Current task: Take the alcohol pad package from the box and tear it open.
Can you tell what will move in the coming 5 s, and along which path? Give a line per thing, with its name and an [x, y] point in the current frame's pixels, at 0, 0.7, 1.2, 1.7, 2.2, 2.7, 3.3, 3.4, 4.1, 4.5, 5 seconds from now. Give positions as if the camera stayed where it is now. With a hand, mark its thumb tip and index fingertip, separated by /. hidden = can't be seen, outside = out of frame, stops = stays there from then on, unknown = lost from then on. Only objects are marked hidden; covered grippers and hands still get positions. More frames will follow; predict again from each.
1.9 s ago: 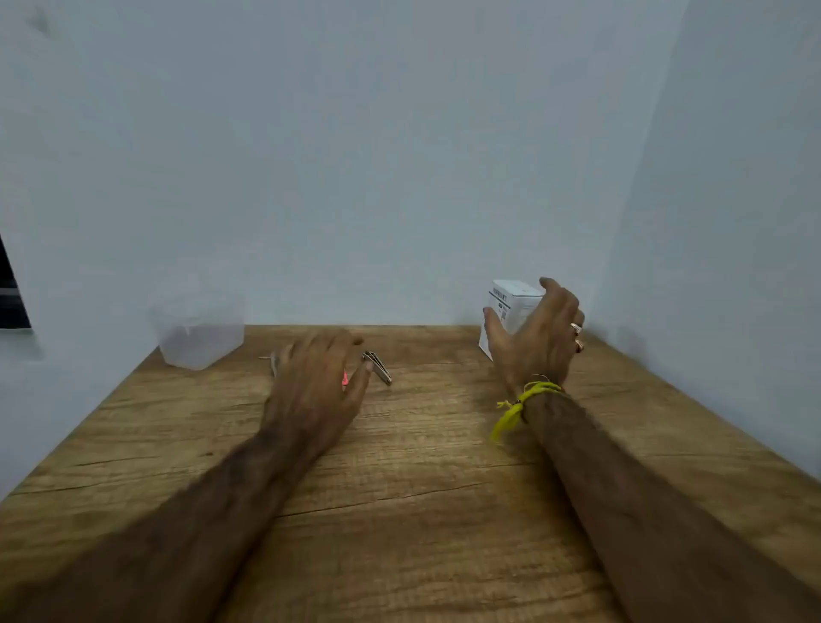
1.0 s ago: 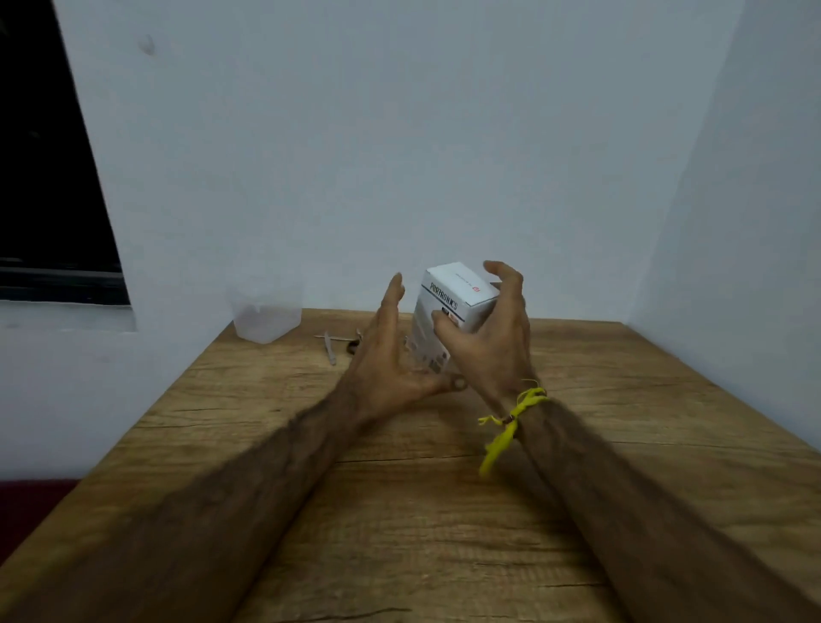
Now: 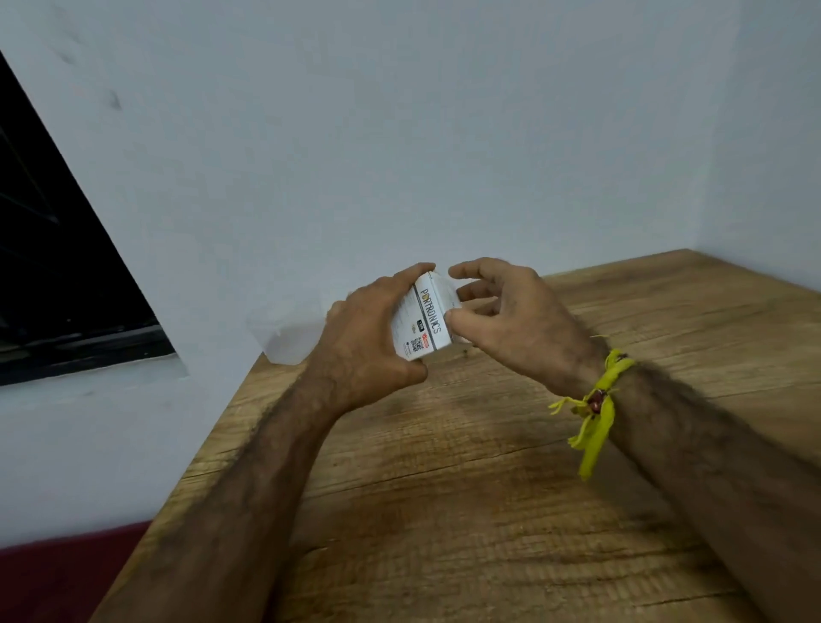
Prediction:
white cardboard box: [425, 317] [437, 312] [417, 323] [425, 321] [455, 328] [425, 314] [436, 307] [439, 305] [537, 305] [551, 302] [544, 305]
green alcohol pad packet: hidden hidden hidden hidden hidden [448, 308] [479, 243] [487, 230] [601, 189] [564, 190] [642, 176]
left hand: [430, 371]/[432, 270] [433, 359]/[429, 290] [405, 352]/[432, 277] [426, 360]/[444, 282] [424, 348]/[478, 287] [432, 360]/[435, 265] [460, 354]/[426, 261] [469, 354]/[425, 260] [558, 316]/[504, 249] [555, 328]/[464, 219] [558, 250]/[516, 232]
right hand: [447, 315]/[449, 269] [507, 272]/[482, 268] [467, 316]/[448, 313] [475, 329]/[414, 329] [450, 325]/[429, 332] [454, 292]/[451, 302] [498, 232]/[520, 218] [510, 220]/[531, 206] [622, 179]/[631, 187] [587, 176]/[589, 179] [672, 153]/[674, 162]

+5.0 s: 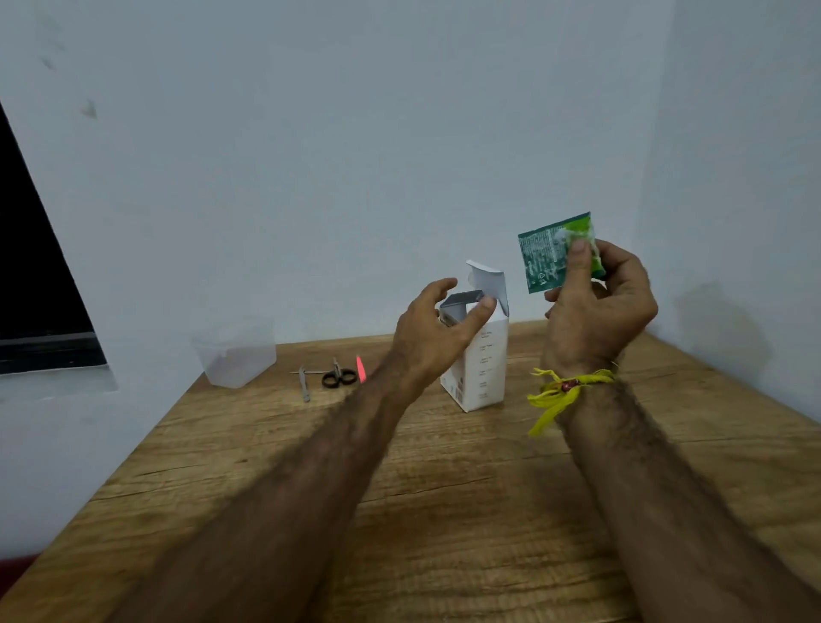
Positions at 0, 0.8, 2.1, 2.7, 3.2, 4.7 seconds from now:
white cardboard box: [477, 353] [480, 346] [471, 333] [515, 314] [525, 312] [525, 312]
green alcohol pad packet: [561, 253] [506, 270] [536, 266] [581, 279] [455, 306] [372, 370]
left hand: [493, 305]/[461, 284] [512, 334]/[479, 293] [499, 339]/[443, 293] [536, 316]/[481, 278] [441, 348]/[412, 288] [410, 395]/[375, 341]
right hand: [583, 239]/[585, 246] [487, 279]/[485, 287] [523, 289]/[523, 274] [584, 294]/[584, 259] [449, 307]/[465, 278] [397, 366]/[389, 362]

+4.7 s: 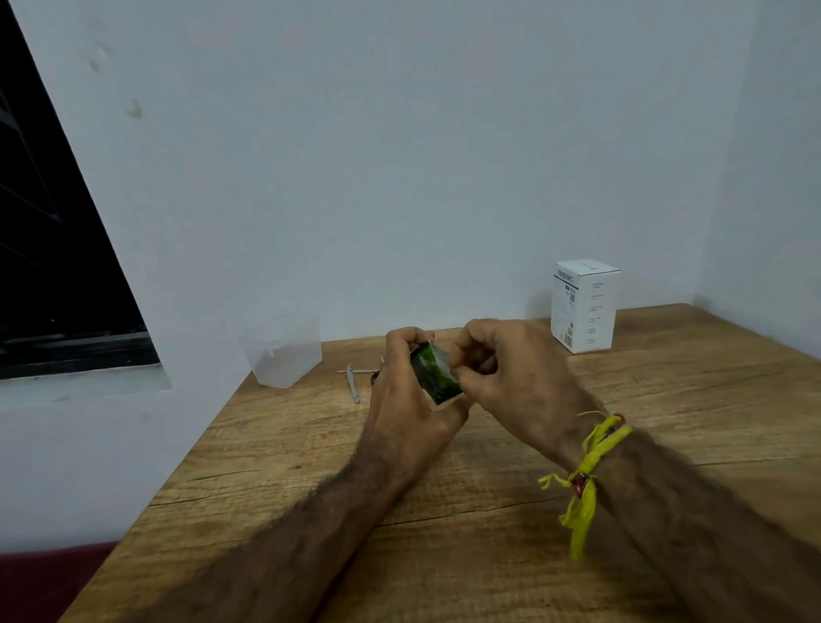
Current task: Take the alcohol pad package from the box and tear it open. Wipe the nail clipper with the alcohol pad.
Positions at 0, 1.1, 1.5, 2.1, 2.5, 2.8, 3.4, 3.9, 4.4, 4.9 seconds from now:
green alcohol pad packet: [436, 372] [442, 382] [455, 380] [450, 376] [359, 383] [319, 422] [292, 427] stops
white alcohol pad: hidden hidden [478, 347] [474, 330] [462, 335] [417, 331] [435, 349] [409, 373] [386, 363] [394, 355]
left hand: [472, 399]/[432, 339] [468, 404]/[444, 347] [446, 387]/[447, 356] [430, 381]/[424, 346] [341, 390]/[326, 357] [296, 418]/[283, 401] [378, 351]/[379, 345] [395, 356]/[398, 342] [372, 359]/[379, 364] [395, 354]/[389, 345]
right hand: [459, 367]/[450, 363] [453, 389]/[451, 394] [476, 359]/[467, 355] [472, 340]/[482, 320] [470, 335]/[465, 320] [417, 327]/[417, 328] [435, 345]/[434, 337] [409, 365]/[404, 340] [392, 364]/[385, 337] [394, 359]/[396, 353]

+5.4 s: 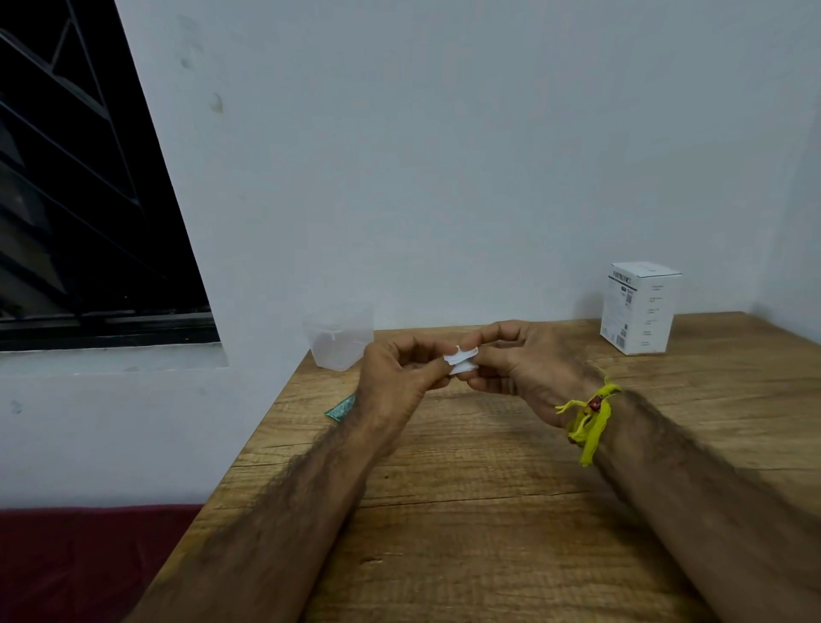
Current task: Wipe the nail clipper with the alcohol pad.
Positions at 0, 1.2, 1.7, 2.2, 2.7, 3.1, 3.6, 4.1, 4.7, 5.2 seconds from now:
white alcohol pad: [460, 361] [569, 269] [554, 335] [549, 332] [492, 338] [490, 349] [457, 348] [457, 352] [459, 355] [460, 360]
metal nail clipper: [505, 370] [505, 370] [505, 370] [513, 376] [445, 376] [460, 378] [459, 373] [457, 371] [459, 374] [462, 380]
left hand: [454, 362]/[452, 349] [458, 316]/[444, 311] [487, 360]/[488, 368] [510, 360]/[501, 351] [449, 366]/[463, 367] [467, 374]/[475, 366] [468, 379]/[473, 363] [464, 376]/[472, 363] [459, 375]/[477, 373] [458, 377]/[474, 378]
right hand: [466, 359]/[466, 352] [567, 271]/[578, 268] [554, 322]/[557, 334] [547, 320]/[550, 328] [492, 326]/[495, 332] [492, 344]/[490, 344] [472, 351]/[464, 345] [471, 358]/[466, 350] [469, 358]/[465, 353] [474, 364]/[466, 358]

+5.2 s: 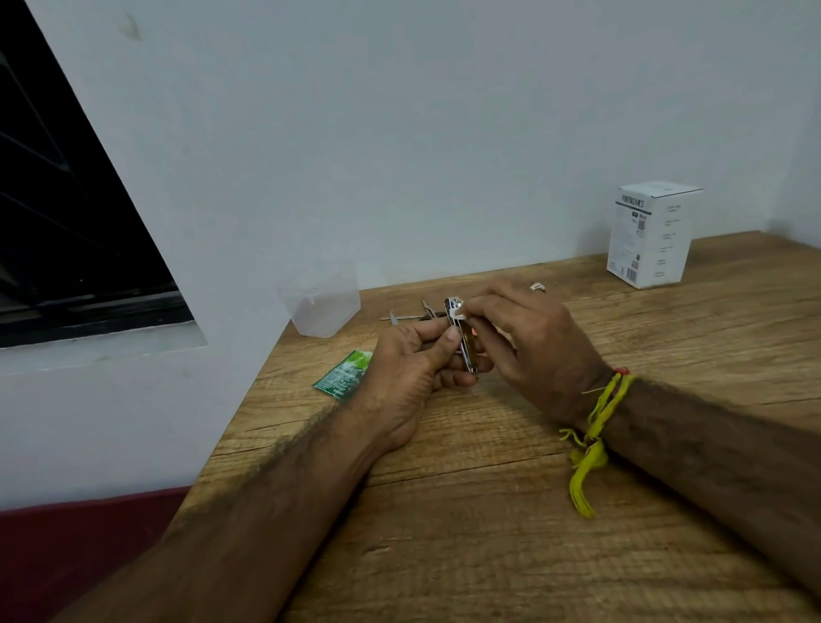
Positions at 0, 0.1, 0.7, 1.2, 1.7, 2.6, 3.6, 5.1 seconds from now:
white alcohol pad: [458, 312] [454, 321] [459, 316] [460, 322] [462, 328] [470, 339] [466, 350] [464, 320]
left hand: [457, 332]/[475, 331] [458, 330]/[477, 328] [463, 331]/[481, 331] [462, 334]/[482, 332] [459, 333]/[477, 326] [460, 335]/[477, 333] [456, 331]/[474, 331] [475, 339]/[489, 331]
right hand: [474, 315]/[464, 309] [475, 317]/[465, 310] [474, 315]/[467, 310] [477, 317]/[467, 310] [477, 324]/[468, 318] [482, 335]/[473, 329] [481, 349]/[468, 344] [484, 319]/[473, 314]

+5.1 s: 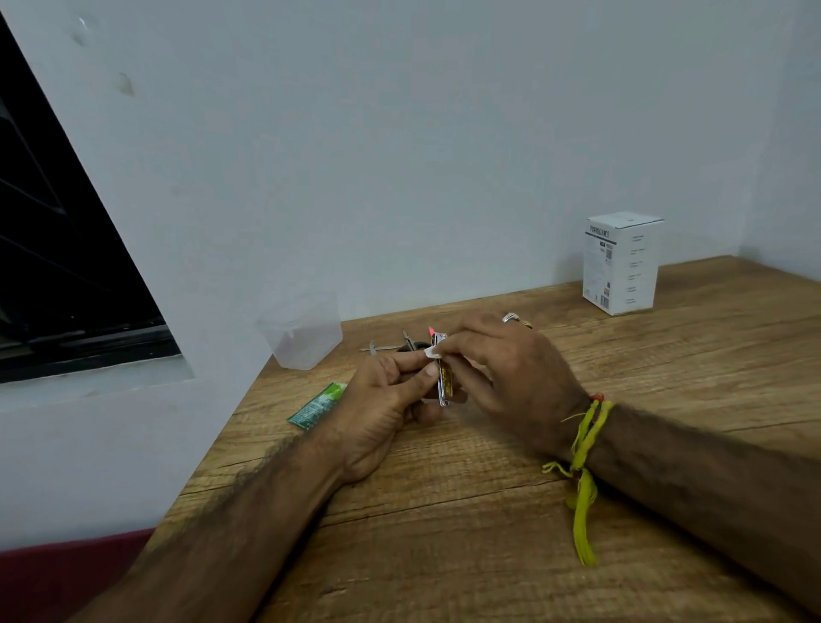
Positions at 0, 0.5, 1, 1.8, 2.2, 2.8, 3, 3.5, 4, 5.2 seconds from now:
white alcohol pad: [432, 352] [439, 351] [458, 328] [464, 329] [439, 323] [434, 339] [432, 342] [436, 346] [435, 354] [437, 366]
metal nail clipper: [444, 370] [433, 363] [432, 351] [446, 362] [450, 367] [443, 365] stops
left hand: [444, 370]/[459, 362] [450, 377]/[454, 361] [438, 364]/[439, 342] [445, 374]/[451, 355] [447, 374]/[458, 356] [441, 371]/[456, 358] [443, 372]/[456, 359] [440, 372]/[454, 355] stops
right hand: [451, 351]/[442, 345] [452, 350]/[443, 346] [463, 328]/[458, 325] [462, 327]/[461, 322] [458, 328]/[448, 322] [453, 339]/[443, 329] [454, 341]/[446, 332] [454, 346]/[445, 338] [452, 351]/[443, 343] [452, 372]/[441, 365]

